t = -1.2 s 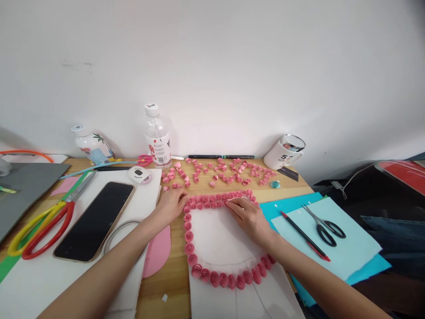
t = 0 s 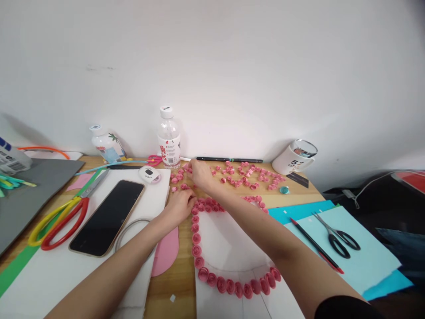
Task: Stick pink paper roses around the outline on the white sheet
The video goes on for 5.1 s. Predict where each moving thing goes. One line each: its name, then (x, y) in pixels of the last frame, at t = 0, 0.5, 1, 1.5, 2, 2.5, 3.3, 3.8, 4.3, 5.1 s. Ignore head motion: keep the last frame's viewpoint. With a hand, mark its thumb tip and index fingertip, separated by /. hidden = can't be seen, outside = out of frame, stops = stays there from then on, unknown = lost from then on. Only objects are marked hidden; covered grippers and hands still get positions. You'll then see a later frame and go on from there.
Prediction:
pink paper rose: (192, 170) (245, 203) (241, 206) (243, 206) (240, 207) (234, 208) (234, 209) hidden hidden (238, 211)
right hand: (191, 172)/(190, 169) (248, 205)/(246, 202) (245, 207)/(241, 208) (249, 209)/(242, 205) (245, 211)/(238, 207) (237, 209)/(233, 211) (243, 215)/(229, 208) (235, 198)/(224, 195) unknown

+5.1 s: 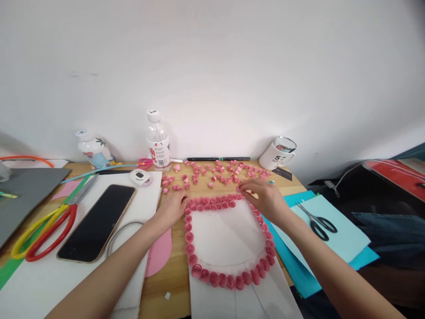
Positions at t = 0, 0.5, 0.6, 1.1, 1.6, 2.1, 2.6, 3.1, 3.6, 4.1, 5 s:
white sheet with rose border: (228, 257) (228, 257) (228, 257) (228, 257) (228, 257) (228, 260) (228, 267) stops
pink paper rose: (239, 191) (239, 203) (240, 203) (239, 204) (238, 204) (235, 206) (236, 207) stops
pink paper rose: hidden hidden hidden hidden hidden hidden (166, 178) (188, 176) (247, 205) (244, 207) (242, 207)
left hand: (186, 199)/(187, 207) (189, 199)/(189, 207) (189, 199)/(188, 207) (191, 199)/(187, 208) (191, 199)/(188, 208) (186, 199)/(182, 210) (184, 200)/(185, 208) (184, 201)/(181, 212) (187, 199)/(182, 210) (188, 199)/(183, 212) (186, 204)/(185, 216)
right hand: (239, 189)/(237, 193) (245, 203)/(240, 207) (246, 205)/(240, 209) (246, 207)/(239, 211) (245, 208)/(237, 207) (240, 206)/(236, 210) (169, 182)/(168, 184) (191, 177)/(190, 182) (250, 207)/(247, 212) (248, 209)/(244, 214) (249, 210)/(243, 210)

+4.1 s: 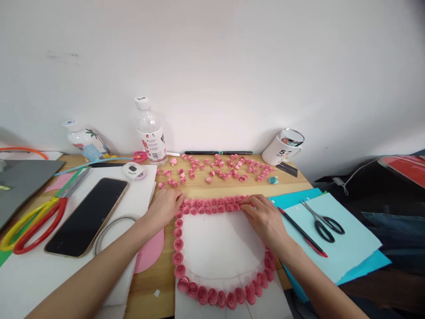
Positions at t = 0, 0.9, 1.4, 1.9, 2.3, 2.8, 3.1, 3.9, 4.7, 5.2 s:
pink paper rose: hidden hidden hidden hidden hidden (204, 163) (209, 176) (241, 185) (251, 196) (248, 196)
left hand: (183, 195)/(176, 208) (180, 200)/(178, 212) (181, 198)/(182, 206) (181, 198)/(181, 208) (181, 196)/(177, 209) (181, 196)/(177, 208) (182, 195)/(177, 207) (182, 194)/(177, 206) (244, 219)/(251, 206) (244, 220)/(250, 203)
right hand: (246, 207)/(241, 211) (246, 208)/(240, 208) (166, 185)/(163, 185) (164, 181)/(164, 181) (201, 172)/(201, 174) (207, 164)/(205, 166) (216, 179)/(212, 176) (243, 189)/(238, 185) (253, 196)/(250, 194) (249, 197)/(247, 195)

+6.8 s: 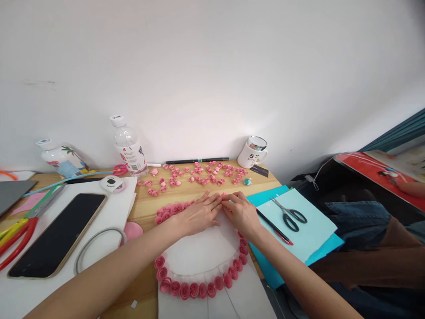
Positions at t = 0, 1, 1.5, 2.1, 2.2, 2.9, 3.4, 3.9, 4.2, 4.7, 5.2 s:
white sheet with rose border: (202, 266) (201, 264) (202, 257) stops
left hand: (221, 224)/(225, 205) (160, 200)/(159, 212) (191, 216)/(190, 198) (193, 221)/(193, 196) (199, 220)/(202, 193) (201, 217)/(206, 192) (188, 225)/(195, 196) (187, 226)/(194, 196) (180, 204)/(183, 181) (147, 193)/(147, 201) (156, 201)/(155, 206)
right hand: (226, 204)/(221, 204) (217, 211)/(217, 194) (203, 214)/(200, 198) (209, 210)/(207, 192) (216, 207)/(215, 188) (211, 212)/(212, 194) (194, 221)/(194, 198) (194, 221)/(193, 198) (196, 215)/(193, 195) (217, 180)/(218, 179) (219, 182)/(214, 177)

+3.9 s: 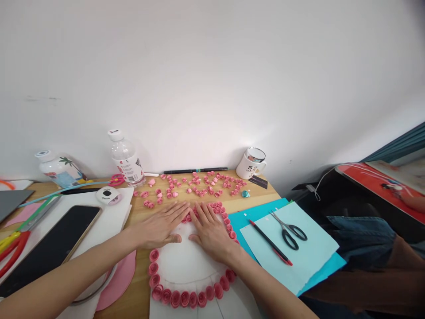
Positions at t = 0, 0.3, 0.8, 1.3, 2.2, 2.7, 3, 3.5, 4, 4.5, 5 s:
pink paper rose: hidden hidden (213, 187) (213, 188) (179, 234) (162, 230) stops
left hand: (182, 243)/(191, 210) (176, 220)/(179, 194) (143, 207)/(143, 215) (152, 215)/(151, 220) (155, 219)/(156, 223) (156, 222)/(155, 228) (156, 222)/(154, 229) (159, 232)/(156, 227) stops
right hand: (190, 236)/(190, 211) (192, 230)/(190, 209) (215, 193)/(216, 191) (217, 194)/(213, 189) (182, 239)/(176, 238) (162, 234)/(163, 235) (160, 233)/(164, 236) (170, 232)/(166, 236) (168, 237)/(164, 236) (167, 238)/(165, 240) (210, 201)/(204, 202)

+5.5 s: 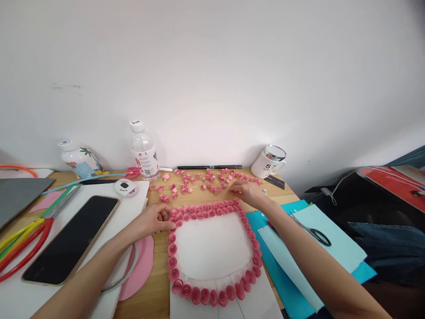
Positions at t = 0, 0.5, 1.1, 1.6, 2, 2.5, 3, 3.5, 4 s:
pink paper rose: (231, 188) (185, 236) (179, 234) (179, 232) stops
left hand: (178, 227)/(169, 220) (179, 228)/(171, 221) (178, 229)/(171, 223) (180, 228)/(170, 222) (180, 229)/(170, 221) (178, 227)/(170, 221) (179, 222)/(173, 219) (179, 217)/(175, 216) (181, 218)/(175, 215)
right hand: (236, 191)/(231, 193) (185, 241)/(182, 243) (182, 239)/(179, 240) (185, 240)/(178, 239) (186, 242)/(178, 238) (205, 208)/(195, 206) (256, 174)/(251, 174) (234, 170)/(234, 169) (228, 169)/(227, 171)

